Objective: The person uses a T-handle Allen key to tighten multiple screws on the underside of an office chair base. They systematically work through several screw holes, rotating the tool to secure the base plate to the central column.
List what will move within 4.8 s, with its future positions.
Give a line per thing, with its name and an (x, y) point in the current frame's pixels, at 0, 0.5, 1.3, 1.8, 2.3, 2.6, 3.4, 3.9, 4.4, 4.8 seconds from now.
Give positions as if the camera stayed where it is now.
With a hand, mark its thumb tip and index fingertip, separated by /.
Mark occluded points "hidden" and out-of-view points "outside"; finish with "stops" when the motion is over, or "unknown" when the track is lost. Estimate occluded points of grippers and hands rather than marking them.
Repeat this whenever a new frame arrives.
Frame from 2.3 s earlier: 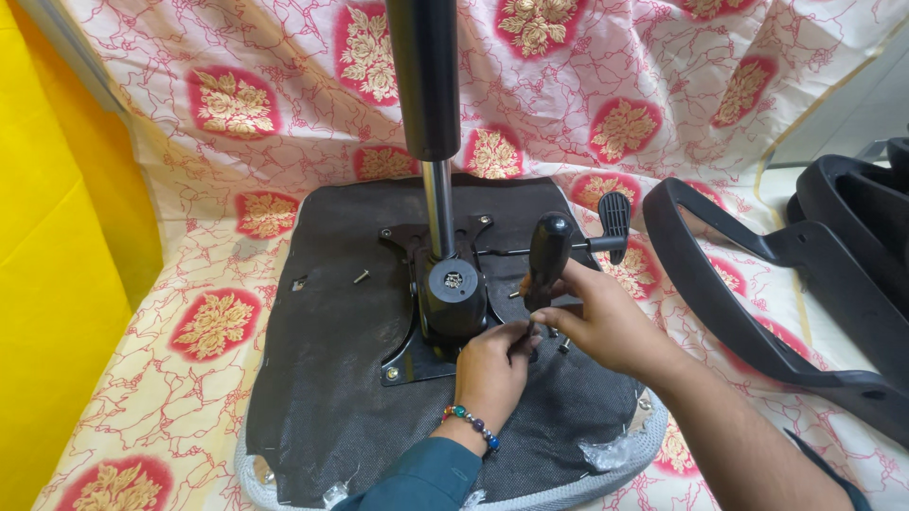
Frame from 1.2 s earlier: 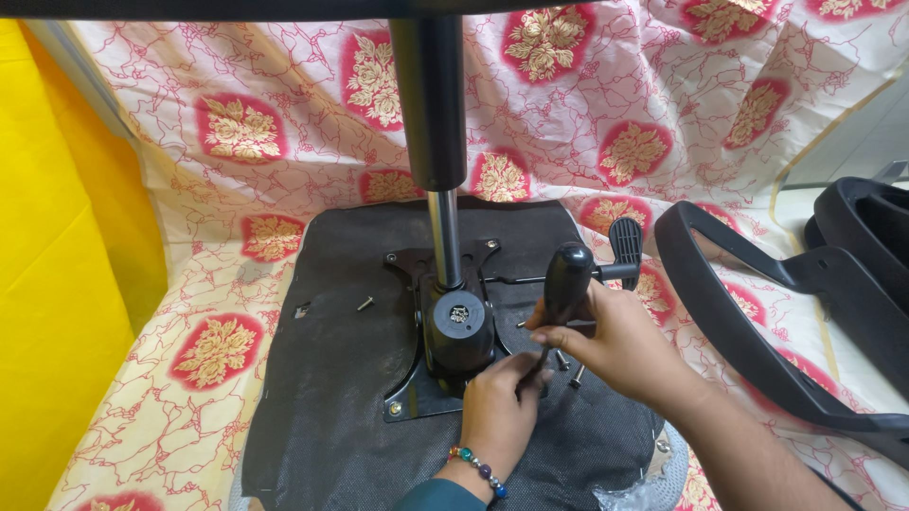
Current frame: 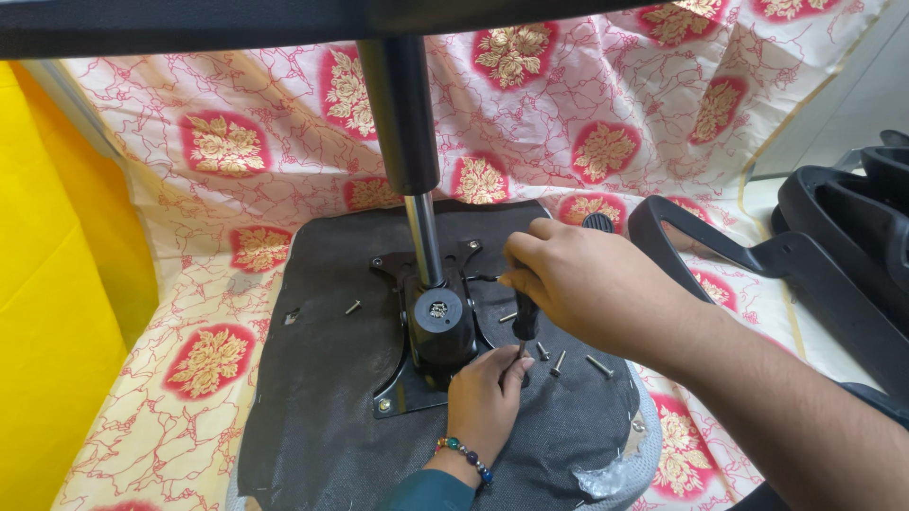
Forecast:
right hand: (508, 282)/(523, 266) (492, 268)/(544, 259) (528, 326)/(493, 286) (522, 295)/(565, 271) (540, 327)/(495, 292) (525, 329)/(503, 296) (550, 316)/(506, 292) (511, 303)/(522, 275) (508, 289)/(534, 237) (542, 310)/(525, 280)

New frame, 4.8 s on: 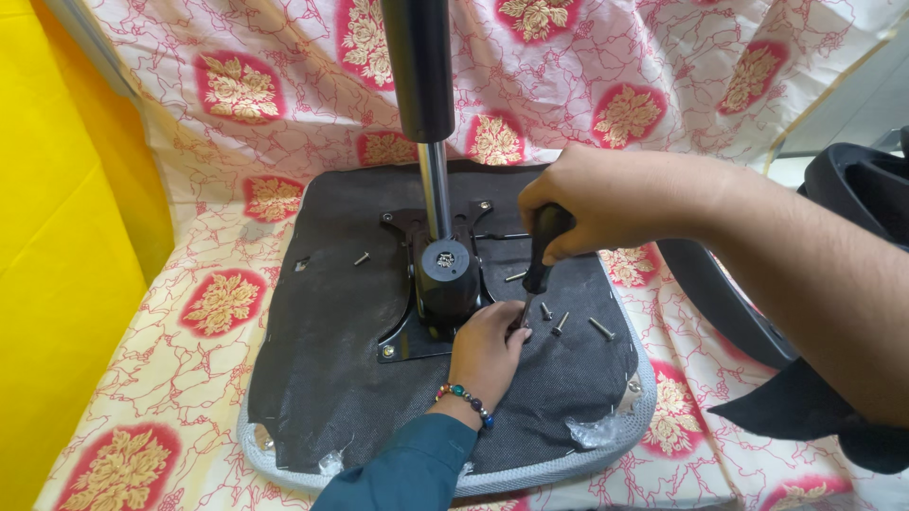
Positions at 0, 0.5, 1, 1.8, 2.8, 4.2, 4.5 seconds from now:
black-handled screwdriver: (543, 255) (532, 273) (574, 266) (522, 298) (365, 314) (297, 188) (281, 192)
silver screw: (361, 258) (361, 258) (361, 258) (366, 276) (337, 267) (312, 263) hidden
left hand: (528, 330)/(526, 312) (524, 328)/(524, 314) (528, 333)/(527, 314) (366, 296)/(366, 284) (324, 266)/(328, 258) (313, 266)/(304, 249) (308, 263)/(303, 251)
right hand: (547, 265)/(532, 235) (516, 250)/(558, 229) (571, 265)/(601, 223) (463, 297)/(462, 311) (311, 329)/(328, 311) (274, 223)/(301, 208) (250, 217)/(283, 220)

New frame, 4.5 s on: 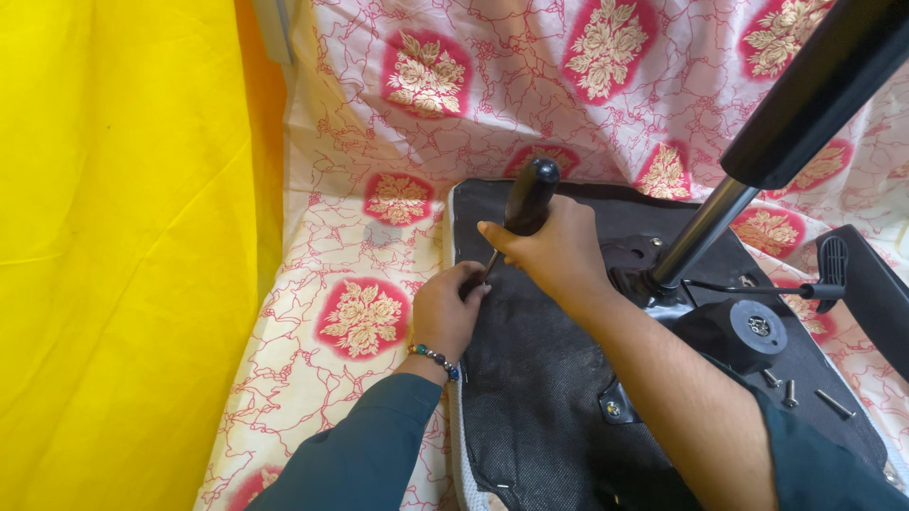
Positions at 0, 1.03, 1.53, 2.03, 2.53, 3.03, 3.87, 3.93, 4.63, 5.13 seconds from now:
black-handled screwdriver: (525, 207) (522, 206) (505, 186) (515, 187) (512, 188) (508, 183) (513, 181) (506, 184) (514, 187) (514, 189)
left hand: (485, 285)/(479, 271) (489, 283)/(477, 276) (490, 277)/(485, 263) (495, 255)/(499, 246) (493, 248)/(498, 238) (497, 253)/(500, 237) (496, 247)/(504, 233) (496, 248)/(505, 234) (504, 253)/(503, 236) (498, 254)/(502, 245)
right hand: (483, 231)/(514, 239) (478, 229)/(508, 220) (497, 228)/(500, 205) (495, 222)/(494, 187) (481, 217)/(522, 198) (481, 222)/(512, 191) (496, 222)/(508, 187) (501, 221)/(499, 186) (498, 230)/(514, 201) (497, 227)/(502, 203)

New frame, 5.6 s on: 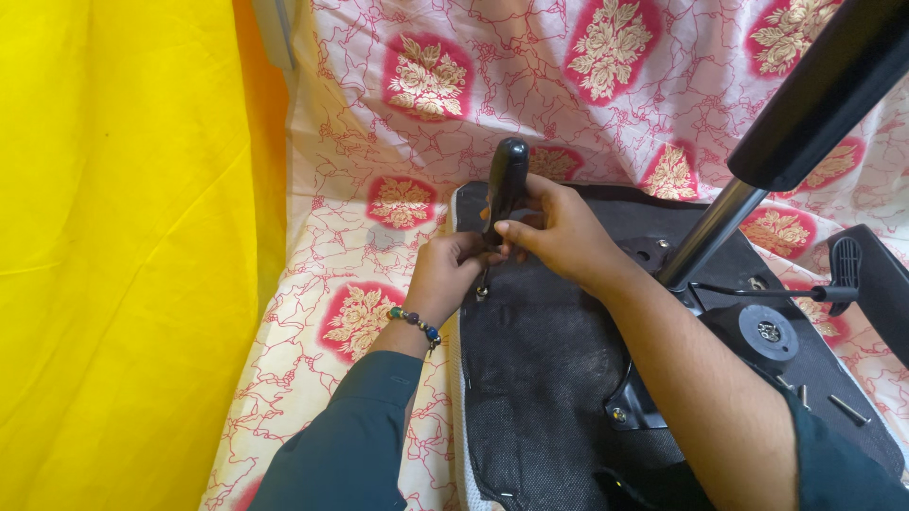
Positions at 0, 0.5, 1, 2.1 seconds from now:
black-handled screwdriver: (504, 190) (520, 205) (522, 201) (495, 191)
right hand: (494, 230)/(491, 201) (491, 244)/(497, 211) (485, 233)/(517, 210) (484, 229)/(494, 191)

